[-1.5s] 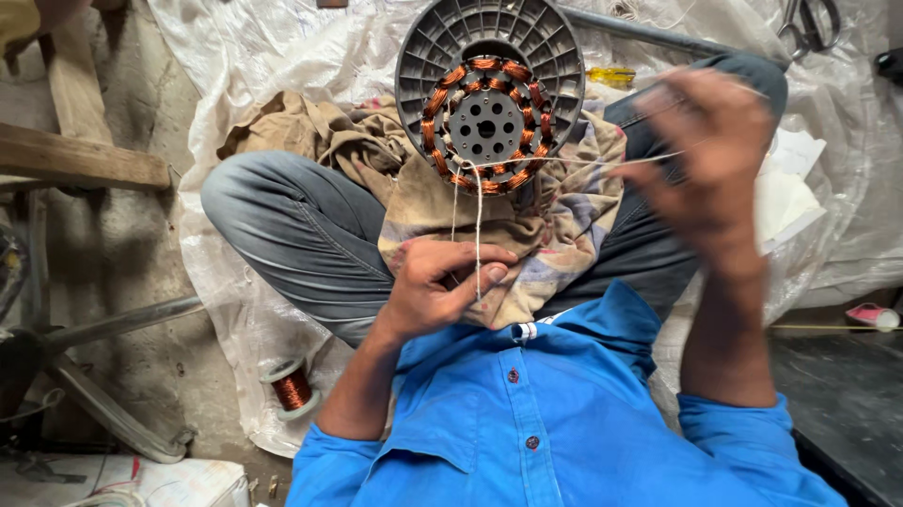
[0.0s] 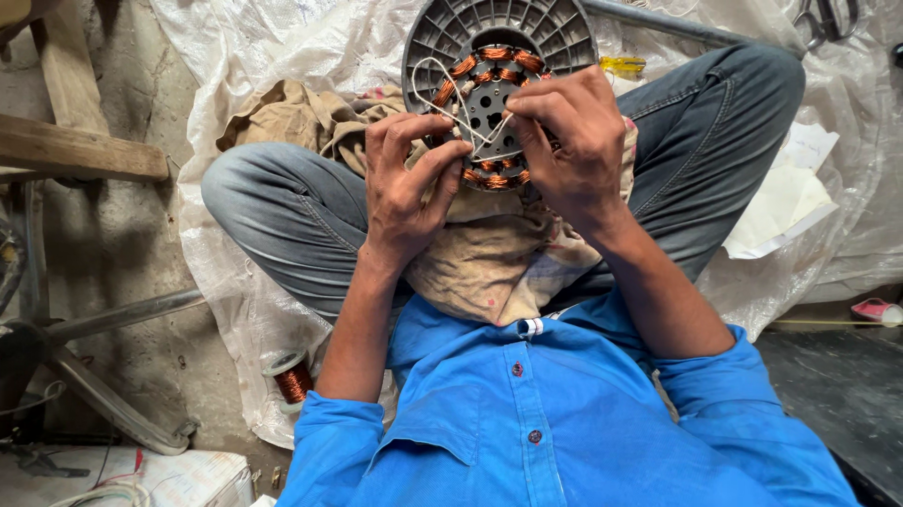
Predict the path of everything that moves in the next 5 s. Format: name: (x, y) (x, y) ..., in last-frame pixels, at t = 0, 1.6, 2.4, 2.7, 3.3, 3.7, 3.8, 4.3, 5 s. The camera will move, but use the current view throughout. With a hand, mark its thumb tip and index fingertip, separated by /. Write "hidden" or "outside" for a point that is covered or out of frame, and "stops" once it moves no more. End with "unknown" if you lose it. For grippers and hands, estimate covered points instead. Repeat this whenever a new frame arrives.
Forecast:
white string: (463, 113) (642, 114) (670, 108) (680, 127) (667, 122) (667, 124) (672, 121) (534, 271) (534, 271)
yellow-handled screwdriver: (618, 65) (618, 65) (618, 65) (618, 65) (618, 65) (618, 65) (618, 65) (618, 65) (599, 137)
left hand: (460, 163)/(465, 145) (459, 171)/(470, 151) (460, 167)/(468, 147) (478, 185)/(467, 145) (476, 193)/(457, 146) (476, 195)/(465, 160) (476, 192)/(474, 166) (528, 304)/(521, 294) (471, 208)/(538, 64)
right hand: (508, 113)/(516, 107) (793, 38)/(819, 29) (492, 201)/(504, 189) (501, 226)/(495, 214) (519, 191)/(517, 183) (496, 236)/(497, 229) (500, 237)/(500, 230) (634, 35)/(640, 35) outside

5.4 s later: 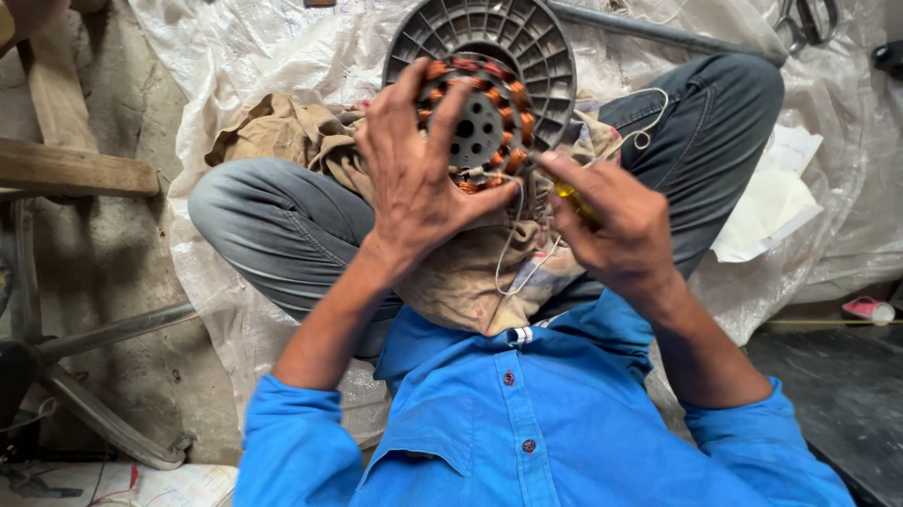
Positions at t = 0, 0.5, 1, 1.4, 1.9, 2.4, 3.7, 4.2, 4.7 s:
white string: (533, 272) (533, 272) (533, 272) (533, 272) (533, 272) (533, 272) (533, 272) (533, 272) (499, 253)
yellow-handled screwdriver: (567, 194) (550, 189) (524, 180) (538, 192) (515, 171) (529, 186) hidden (614, 3) (614, 3)
left hand: (513, 191)/(471, 79) (511, 185)/(486, 150) (500, 184)/(489, 150) (502, 184)/(477, 145) (503, 185)/(480, 156) (493, 179)/(481, 139) (477, 195)/(476, 160) (468, 202)/(475, 173) (470, 198)/(474, 166)
right hand: (556, 194)/(546, 150) (542, 212)/(526, 174) (519, 192)/(521, 163) (515, 190)/(518, 163) (521, 189)/(515, 158) (513, 184)/(521, 180) unknown

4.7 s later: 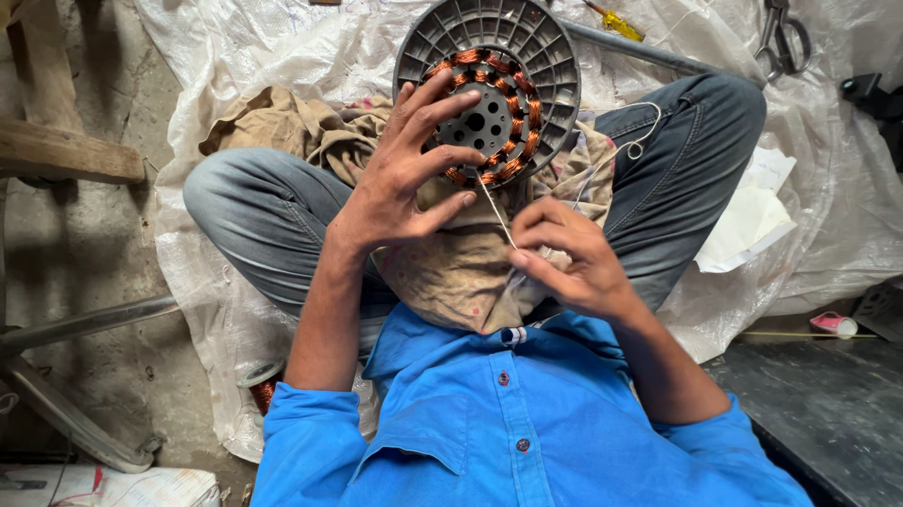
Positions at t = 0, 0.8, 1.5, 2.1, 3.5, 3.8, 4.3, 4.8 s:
white string: (511, 242) (547, 203) (544, 268) (502, 267) (488, 261) (489, 264) stops
left hand: (472, 197)/(478, 166) (527, 286)/(515, 226) (442, 333)/(405, 334) (494, 226)/(487, 184) (469, 179)/(457, 170) (476, 183)/(464, 173) (481, 182)/(465, 168) (492, 187)/(477, 163)
right hand: (516, 260)/(516, 251) (644, 233)/(658, 175) (891, 69)/(889, 50) (534, 202)/(531, 188) (528, 133)/(544, 128) (533, 130)/(544, 129) (507, 93)/(513, 87) (507, 111)/(508, 99)

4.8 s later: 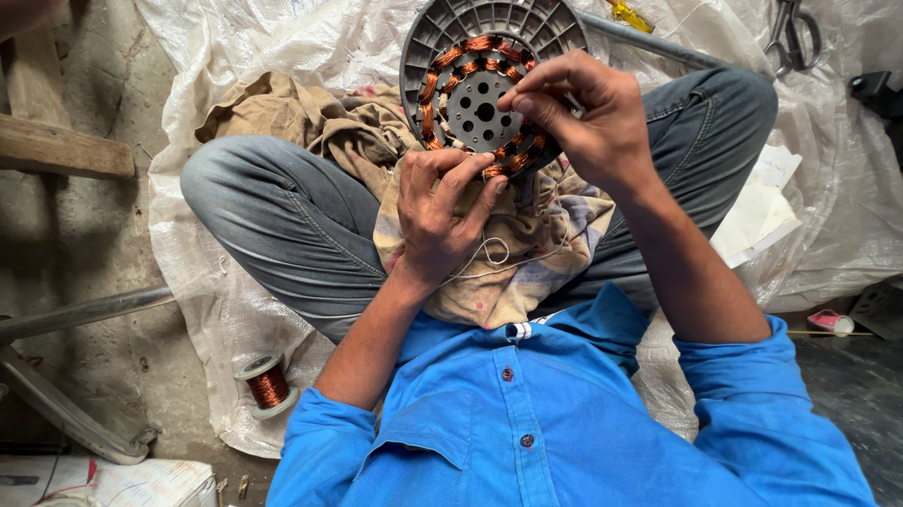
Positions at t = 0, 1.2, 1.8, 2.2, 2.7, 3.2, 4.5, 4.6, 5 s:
white string: (505, 262) (509, 262) (527, 256) (528, 256) (529, 256) (515, 263) (501, 257) stops
left hand: (501, 180)/(487, 156) (514, 218)/(510, 200) (523, 210)/(515, 209) (529, 216)/(518, 215) (528, 215)/(517, 214) (509, 199)/(497, 185) (480, 180)/(476, 184) stops
right hand: (520, 101)/(521, 89) (533, 213)/(541, 195) (537, 110)/(542, 108) (523, 107)/(529, 105) (503, 107)/(512, 100) (514, 145)/(522, 136) (532, 132)/(550, 132) (536, 131)/(551, 130) (519, 110)/(530, 108)

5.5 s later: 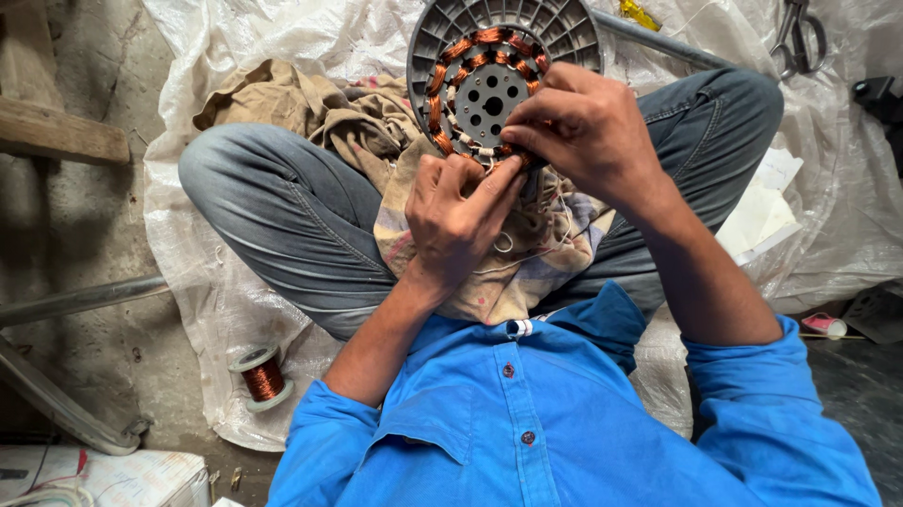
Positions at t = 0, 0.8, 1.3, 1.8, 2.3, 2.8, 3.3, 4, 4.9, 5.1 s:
stator with copper coils: (492, 103) (492, 103) (492, 103) (492, 103) (492, 103) (504, 96) stops
white string: (511, 253) (462, 236) (644, 159) (484, 199) (529, 187) (645, 172) (674, 170) (560, 163) (642, 197) (639, 190)
left hand: (514, 183)/(512, 160) (531, 329)/(531, 322) (443, 226)/(468, 227) (370, 291)/(384, 275) (352, 205)/(314, 156) (482, 163)/(489, 139) (483, 160)/(490, 136) (486, 163)/(502, 133) stops
right hand: (507, 136)/(515, 121) (547, 229)/(525, 214) outside (406, 268)/(388, 247) (406, 245)/(405, 234) (533, 175)/(539, 165) (508, 101)/(519, 93) (568, 195)/(581, 167) (513, 214)/(508, 191) (504, 214)/(492, 191)

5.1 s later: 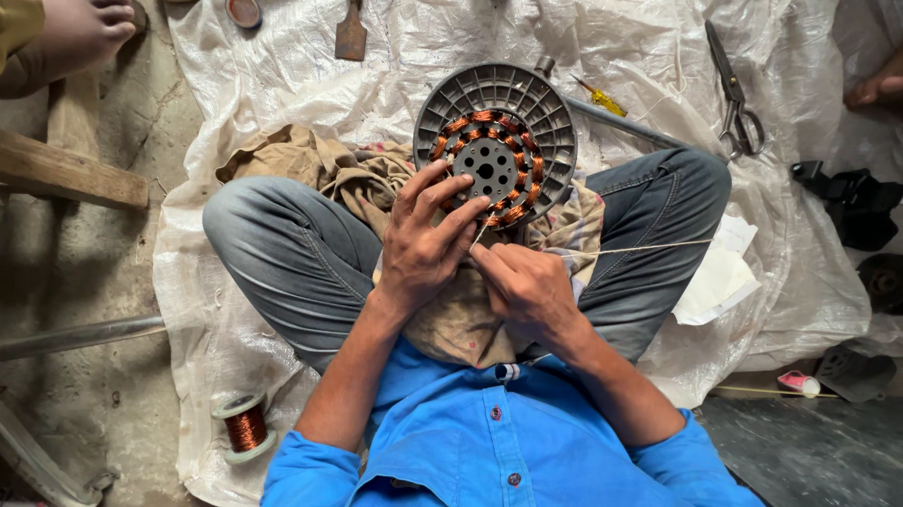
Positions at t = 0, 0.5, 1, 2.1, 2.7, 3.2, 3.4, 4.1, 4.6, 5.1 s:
white string: (600, 252) (538, 270) (581, 282) (399, 234) (503, 274) (436, 230) (422, 234) (423, 234) (438, 232) (493, 250)
left hand: (476, 225)/(483, 201) (503, 274)/(517, 261) (480, 326)/(473, 313) (492, 297)/(490, 280) (510, 331)/(500, 323) (490, 289)/(484, 258) (508, 307)/(506, 271) (513, 311)/(523, 285) (496, 277)/(482, 271) (498, 272)/(486, 258)
right hand: (487, 268)/(477, 248) (561, 276)/(552, 263) (800, 229)/(810, 202) (591, 302)/(576, 223) (642, 222)/(637, 207) (559, 272)/(547, 258) (526, 317)/(507, 263) (504, 319)/(490, 238) (506, 286)/(509, 265) (522, 277)/(527, 261)

